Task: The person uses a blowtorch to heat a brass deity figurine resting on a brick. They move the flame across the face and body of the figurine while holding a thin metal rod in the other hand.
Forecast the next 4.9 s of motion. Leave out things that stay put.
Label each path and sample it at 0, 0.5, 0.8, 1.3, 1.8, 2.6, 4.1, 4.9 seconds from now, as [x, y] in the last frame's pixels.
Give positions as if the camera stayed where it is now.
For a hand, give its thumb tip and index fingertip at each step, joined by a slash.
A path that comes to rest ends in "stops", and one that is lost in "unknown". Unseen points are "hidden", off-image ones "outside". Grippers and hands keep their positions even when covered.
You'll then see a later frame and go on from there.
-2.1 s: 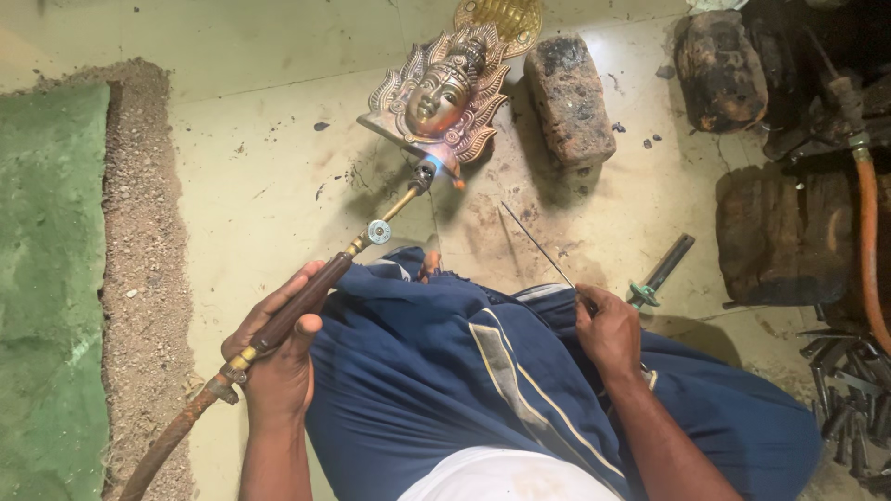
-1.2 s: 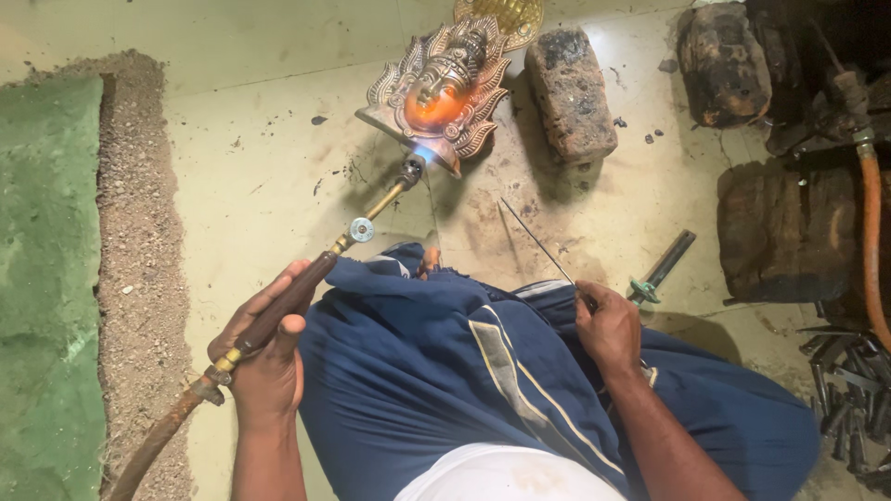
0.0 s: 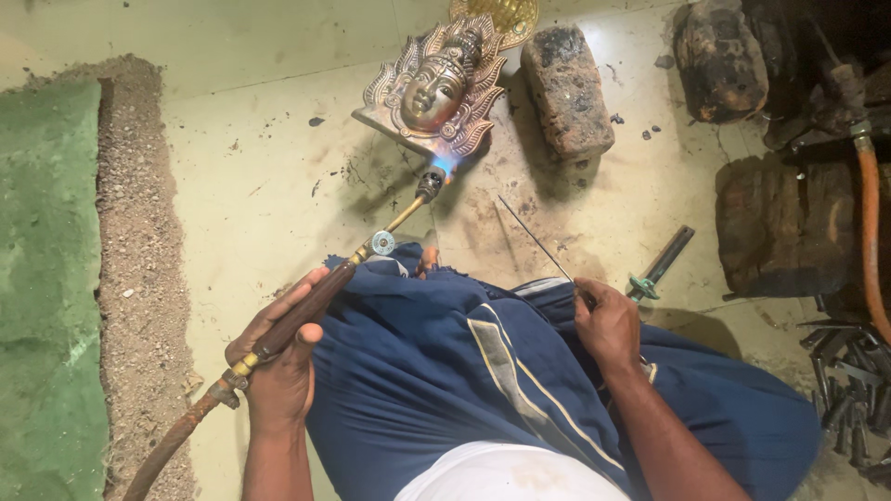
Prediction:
blowtorch with brown handle: [336, 281] [331, 283] [329, 284] [324, 284] [329, 287] hidden [331, 282] [312, 260]

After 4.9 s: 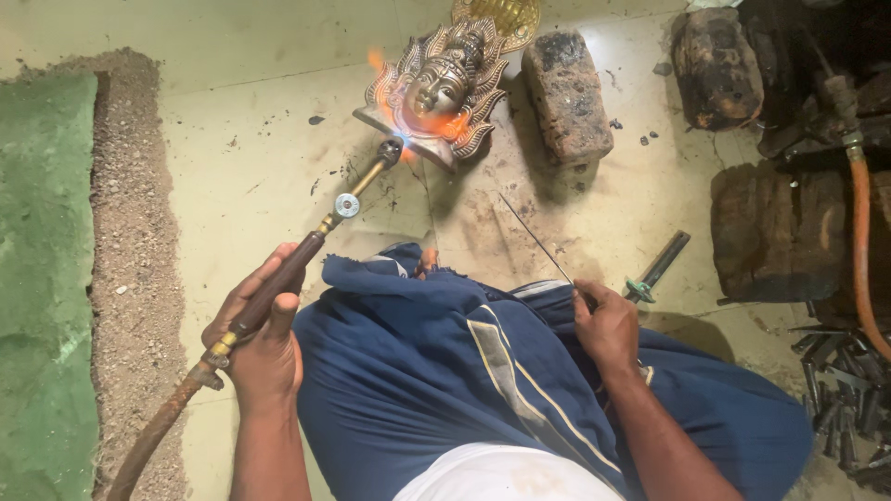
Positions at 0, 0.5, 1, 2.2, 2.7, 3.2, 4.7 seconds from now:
blowtorch with brown handle: [306, 249] [333, 251] [329, 264] [357, 258] [338, 255] [338, 303] [311, 235]
thin metal rod: [537, 239] [552, 146] [534, 121] [554, 170] [567, 226] [552, 256] [540, 258]
brass deity figurine: [447, 79] [447, 79] [451, 97] [442, 108] stops
left hand: [293, 294]/[276, 261] [320, 300]/[307, 261] [311, 316]/[302, 279] [338, 308]/[329, 266] [334, 300]/[315, 264] [333, 343]/[311, 308] [316, 274]/[289, 240]
right hand: [577, 293]/[581, 280] [580, 195]/[580, 187] [550, 146]/[547, 154] [563, 218]/[558, 221] [589, 285]/[585, 285] [578, 316]/[578, 301] [566, 319]/[580, 295]

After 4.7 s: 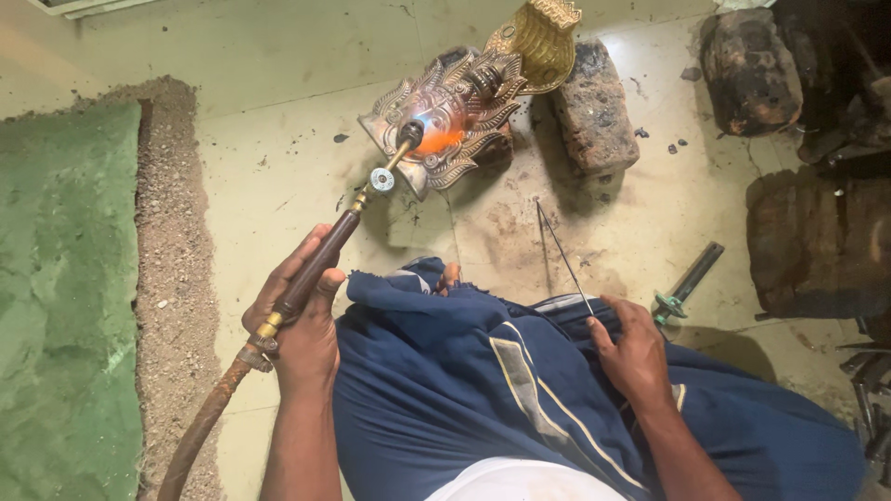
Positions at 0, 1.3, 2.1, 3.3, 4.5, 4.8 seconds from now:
blowtorch with brown handle: [338, 235] [340, 248] [338, 251] [343, 251] [352, 249] [351, 249]
thin metal rod: [564, 259] [515, 198] [492, 176] [492, 171] [499, 161] [501, 166]
left hand: [344, 273]/[317, 240] [334, 292]/[316, 260] [331, 293]/[312, 261] [335, 294]/[317, 263] [347, 291]/[326, 260] [345, 291]/[327, 260]
right hand: [591, 321]/[605, 296] [565, 275]/[558, 245] [540, 237]/[529, 212] [544, 234]/[534, 214] [560, 218]/[540, 194] [564, 219]/[545, 198]

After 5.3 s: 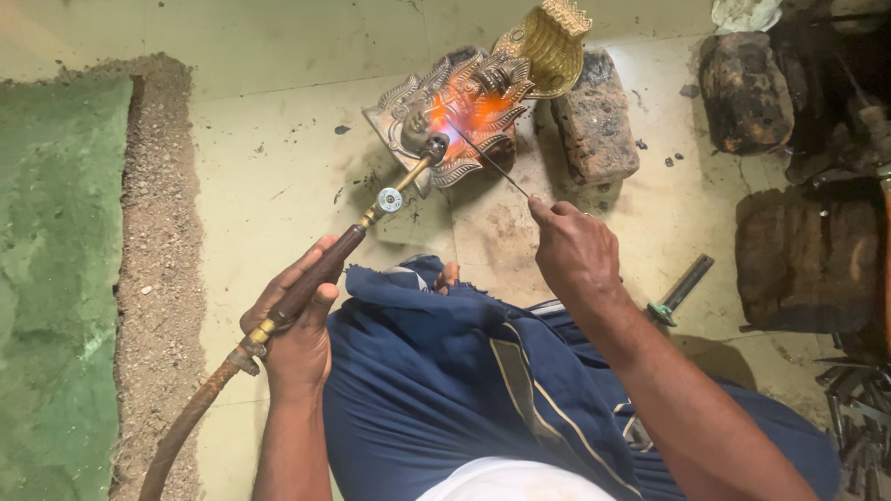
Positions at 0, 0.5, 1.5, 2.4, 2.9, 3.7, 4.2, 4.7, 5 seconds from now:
blowtorch with brown handle: [345, 245] [344, 244] [337, 164] [322, 204] [326, 202] [323, 210] [325, 210] [333, 215] [304, 198]
thin metal rod: [491, 163] [499, 178] [543, 246] [477, 148] [483, 156] [480, 151] [483, 167] [479, 191] [504, 203]
left hand: [337, 286]/[319, 253] [336, 285]/[318, 253] [341, 195]/[317, 162] [320, 238]/[296, 208] [320, 240]/[298, 207] [316, 247]/[296, 214] [318, 249]/[297, 214] [325, 252]/[303, 216] [299, 238]/[275, 206]
right hand: [548, 222]/[531, 202] [554, 244]/[538, 223] [576, 322]/[577, 297] [538, 207]/[525, 188] [543, 215]/[530, 197] [539, 205]/[526, 187] [536, 224]/[526, 209] [526, 244]/[518, 229] [550, 270]/[546, 248]

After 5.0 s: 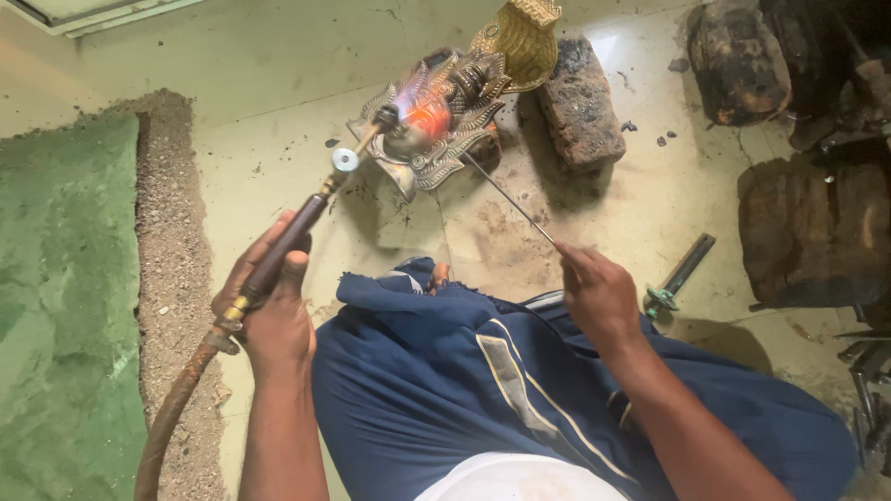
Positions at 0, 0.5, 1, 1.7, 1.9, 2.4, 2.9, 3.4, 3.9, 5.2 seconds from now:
blowtorch with brown handle: [309, 214] [354, 256] [310, 284] [384, 226] [374, 232] [386, 228] [390, 227] [397, 222] [380, 204] [379, 206]
thin metal rod: [511, 200] [528, 228] [533, 233] [550, 163] [534, 156] [533, 153] [538, 172] [531, 192] [524, 200] [554, 221]
left hand: [306, 253]/[283, 224] [349, 293]/[329, 259] [303, 323]/[285, 289] [379, 268]/[358, 234] [367, 274]/[348, 241] [379, 270]/[358, 238] [383, 265]/[365, 231] [393, 261]/[373, 228] [383, 234]/[360, 206] [383, 238]/[356, 206]
right hand: [563, 264]/[557, 242] [584, 309]/[576, 271] [585, 312]/[580, 276] [573, 204]/[572, 198] [546, 185]/[544, 180] [556, 203]/[553, 199] [564, 226]/[561, 223] [562, 243]/[557, 241] [569, 261]/[567, 258] [586, 274]/[591, 267]

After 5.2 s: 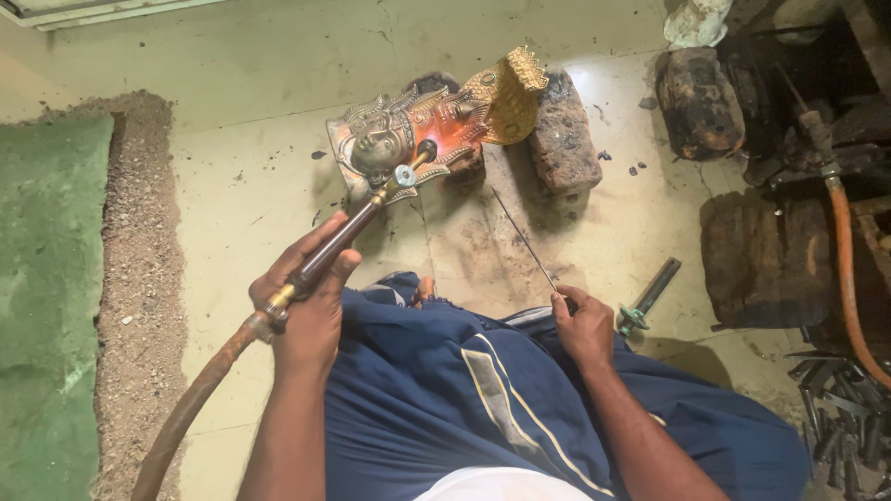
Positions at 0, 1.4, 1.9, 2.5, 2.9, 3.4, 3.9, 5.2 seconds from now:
blowtorch with brown handle: [359, 220] [338, 201] [343, 197] [359, 197] [371, 197] [373, 194] [369, 189] [350, 198]
thin metal rod: [526, 241] [520, 238] [521, 237] [544, 236] [535, 150] [541, 225] [519, 238] [520, 233]
left hand: [362, 252]/[335, 219] [347, 229]/[318, 198] [351, 225]/[323, 196] [363, 231]/[338, 200] [375, 230]/[349, 198] [378, 224]/[354, 195] [375, 217]/[351, 188] [361, 222]/[332, 195]
right hand: [556, 294]/[561, 286] [552, 295]/[556, 285] [552, 294]/[557, 285] [566, 285]/[566, 273] [554, 208]/[553, 205] [575, 296]/[580, 291] [554, 297]/[560, 288] [553, 296]/[559, 287]

